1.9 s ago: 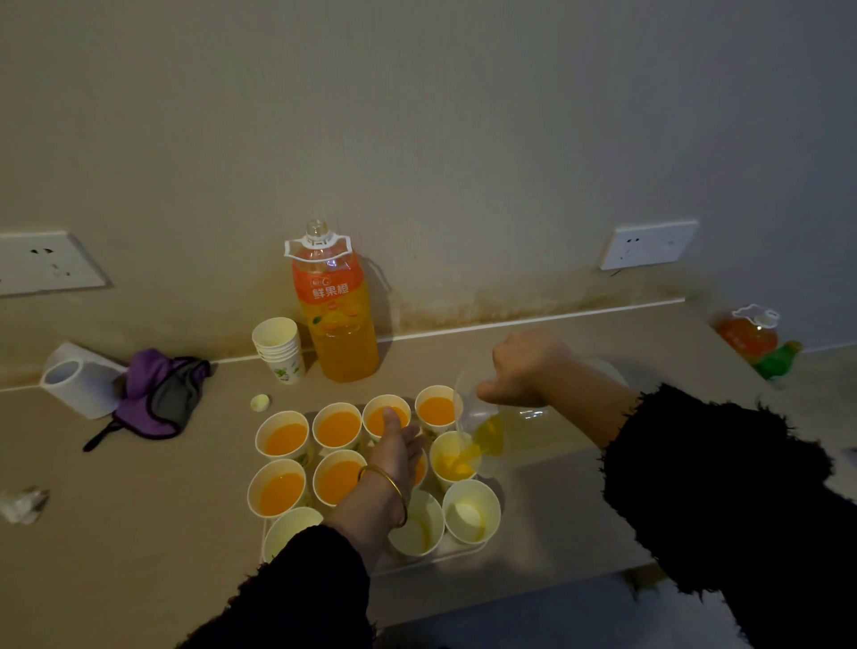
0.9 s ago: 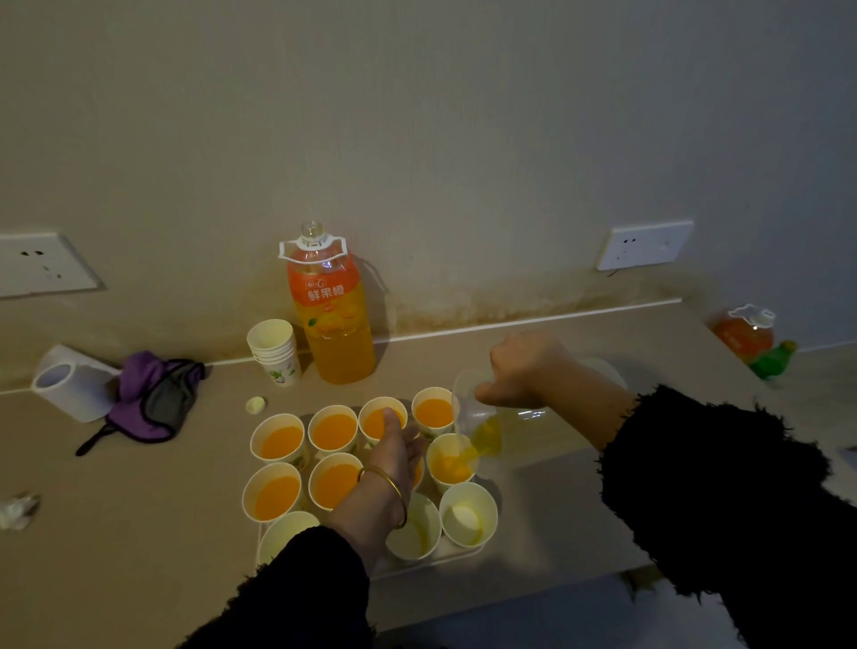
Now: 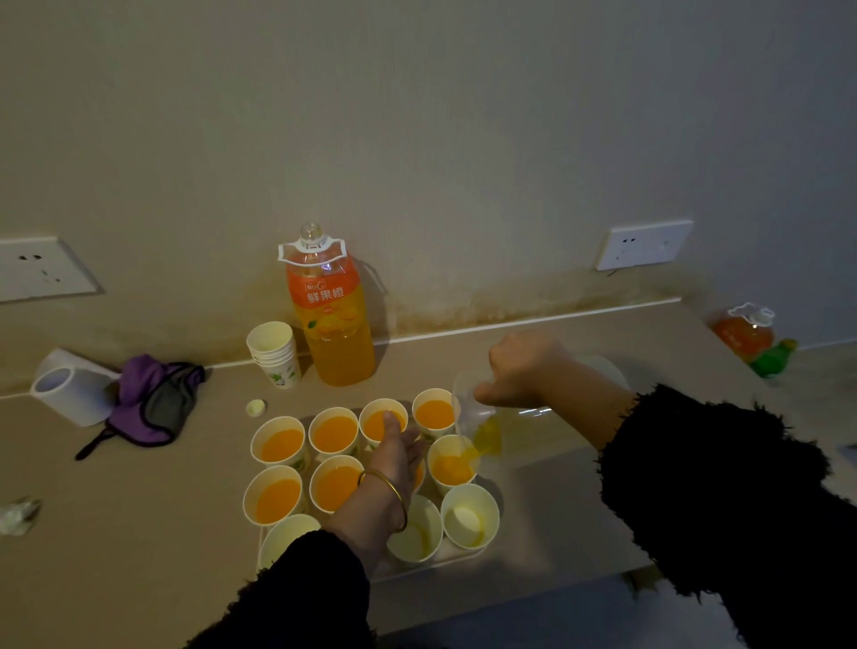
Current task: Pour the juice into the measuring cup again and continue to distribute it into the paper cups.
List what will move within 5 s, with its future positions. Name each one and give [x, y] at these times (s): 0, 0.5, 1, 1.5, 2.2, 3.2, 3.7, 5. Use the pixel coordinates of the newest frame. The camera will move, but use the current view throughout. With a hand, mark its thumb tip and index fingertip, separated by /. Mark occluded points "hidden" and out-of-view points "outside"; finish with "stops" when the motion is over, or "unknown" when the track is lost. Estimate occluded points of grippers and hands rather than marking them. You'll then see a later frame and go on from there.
clear plastic measuring jug: [536, 415] [534, 415] [534, 415] [532, 414] [531, 411] [533, 415] [530, 419] [472, 326]
left hand: [388, 412]/[423, 428] [384, 413]/[420, 429] [387, 411]/[419, 428] [388, 410]/[421, 426] [385, 410]/[420, 426] [386, 412]/[420, 429] [385, 413]/[419, 430] [323, 365]/[366, 378]
right hand: [469, 379]/[497, 363] [467, 380]/[498, 366] [464, 379]/[494, 363] [462, 378]/[490, 361] [461, 379]/[490, 359] [464, 383]/[496, 371] [461, 385]/[497, 376] [492, 282]/[509, 302]

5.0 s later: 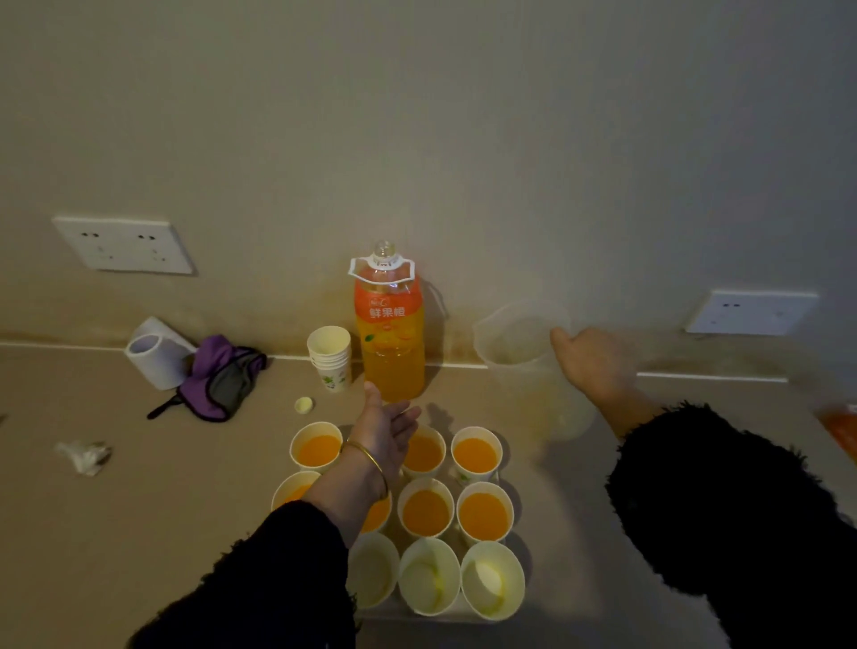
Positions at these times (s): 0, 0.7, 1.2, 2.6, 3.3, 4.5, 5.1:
clear plastic measuring jug: [532, 372] [487, 359] [497, 367] stops
large orange juice bottle: [390, 329] [390, 329] [390, 329] [397, 314] [378, 278] [377, 328] [375, 324]
left hand: [372, 384]/[411, 403] [340, 380]/[378, 399] [320, 363]/[365, 382] [363, 319]/[362, 321] [384, 308]/[351, 260] [384, 344]/[391, 274] [377, 336]/[389, 267]
right hand: [562, 330]/[577, 353] [519, 329]/[532, 333] [404, 258]/[420, 244] [386, 207]/[384, 217] [397, 98]/[405, 102] [428, 305]/[485, 281] [429, 299]/[484, 279]

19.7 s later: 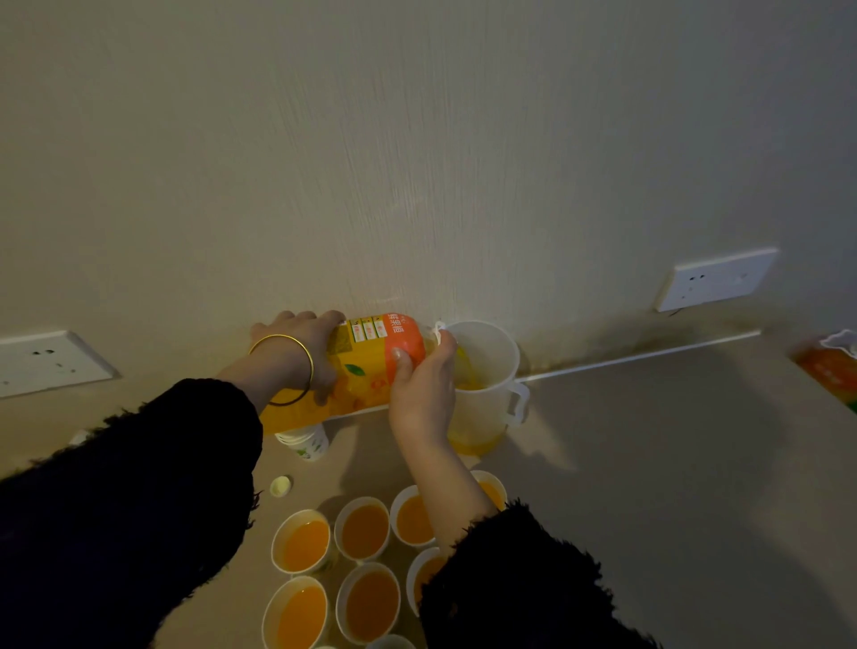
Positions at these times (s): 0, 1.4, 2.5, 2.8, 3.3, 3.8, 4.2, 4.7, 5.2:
large orange juice bottle: [335, 365] [335, 366] [336, 366] [336, 366] [336, 367] [337, 367] [334, 386] [321, 400] [268, 365]
left hand: [329, 401]/[339, 316] [328, 403]/[340, 317] [328, 402]/[341, 317] [328, 404]/[340, 318] [328, 403]/[340, 317] [328, 403]/[340, 318] [333, 421]/[337, 333] [335, 437]/[314, 343] [312, 411]/[248, 340]
right hand: [401, 345]/[445, 321] [403, 348]/[444, 322] [404, 347]/[446, 322] [402, 346]/[445, 323] [405, 349]/[446, 324] [405, 348]/[446, 324] [397, 355]/[441, 325] [391, 307]/[401, 289] [212, 187]/[211, 199]

